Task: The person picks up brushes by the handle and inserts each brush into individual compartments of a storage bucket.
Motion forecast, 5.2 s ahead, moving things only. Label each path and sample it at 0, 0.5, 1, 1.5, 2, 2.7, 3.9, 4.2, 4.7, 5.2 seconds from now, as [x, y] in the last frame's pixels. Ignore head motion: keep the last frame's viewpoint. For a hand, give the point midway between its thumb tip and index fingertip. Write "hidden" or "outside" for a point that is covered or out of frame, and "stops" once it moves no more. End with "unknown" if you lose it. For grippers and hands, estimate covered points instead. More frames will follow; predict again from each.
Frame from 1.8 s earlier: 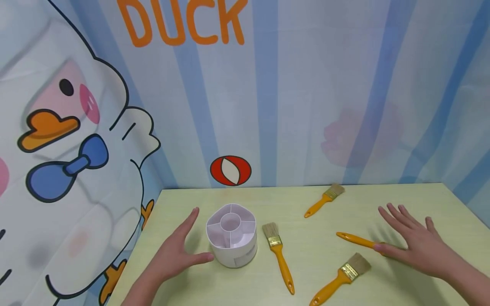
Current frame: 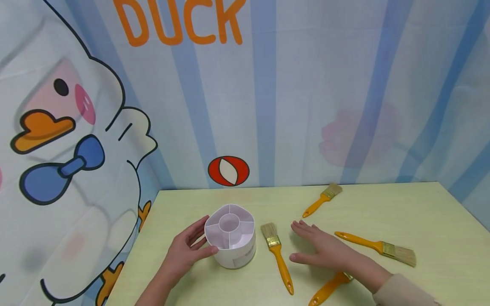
orange-handled paintbrush: [278, 255] [278, 255] [278, 255] [284, 252] [287, 251] [289, 246] [291, 244] [298, 239] [290, 213] [264, 191]
right hand: [287, 233] [276, 244] [272, 248] [277, 245] [281, 240] [284, 239] [285, 236] [290, 231] [285, 208] [263, 187]

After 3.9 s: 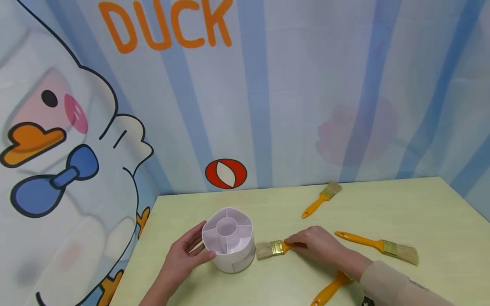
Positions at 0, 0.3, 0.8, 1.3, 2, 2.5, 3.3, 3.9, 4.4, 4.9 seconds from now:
orange-handled paintbrush: [291, 246] [297, 240] [288, 214] [261, 193] [239, 188] [236, 196] [237, 206] [233, 211] stops
right hand: [285, 238] [290, 232] [283, 209] [260, 189] [239, 183] [237, 192] [236, 201] [232, 205] [229, 209] [228, 210]

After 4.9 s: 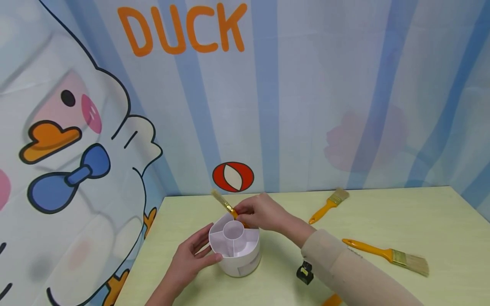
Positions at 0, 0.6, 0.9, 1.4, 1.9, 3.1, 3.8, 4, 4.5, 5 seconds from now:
orange-handled paintbrush: [329, 206] [329, 206] [329, 206] [329, 206] [329, 206] [319, 215] [311, 228] [310, 228] [310, 229] [305, 233]
right hand: [235, 213] [241, 207] [255, 200] [285, 197] [304, 201] [308, 212] [300, 226] [299, 224] [300, 225] [297, 231]

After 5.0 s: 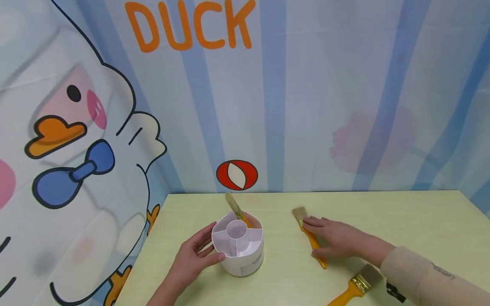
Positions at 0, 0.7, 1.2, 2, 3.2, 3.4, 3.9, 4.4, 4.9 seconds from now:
orange-handled paintbrush: [309, 234] [308, 235] [308, 235] [308, 236] [295, 214] [290, 206] [270, 190] [250, 190] [244, 194]
right hand: [301, 232] [302, 230] [304, 231] [302, 231] [292, 209] [286, 203] [267, 189] [249, 190] [244, 193]

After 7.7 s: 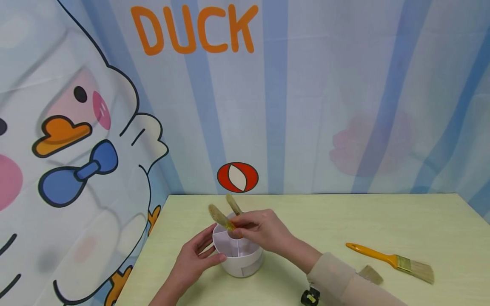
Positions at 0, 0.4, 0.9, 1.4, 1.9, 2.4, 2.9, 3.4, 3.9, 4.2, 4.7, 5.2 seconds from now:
right hand: [232, 223] [230, 225] [232, 223] [255, 216] [276, 216] [289, 218] [300, 219] [310, 221] [312, 222] [314, 222] [318, 224] [322, 227]

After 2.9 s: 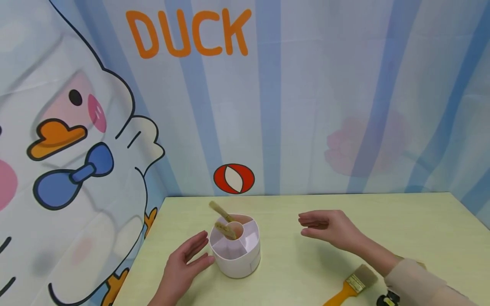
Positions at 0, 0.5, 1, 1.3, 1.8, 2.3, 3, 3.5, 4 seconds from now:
right hand: [296, 219] [305, 221] [308, 221] [309, 222] [314, 224] [317, 227] [338, 246] [339, 277] [335, 281]

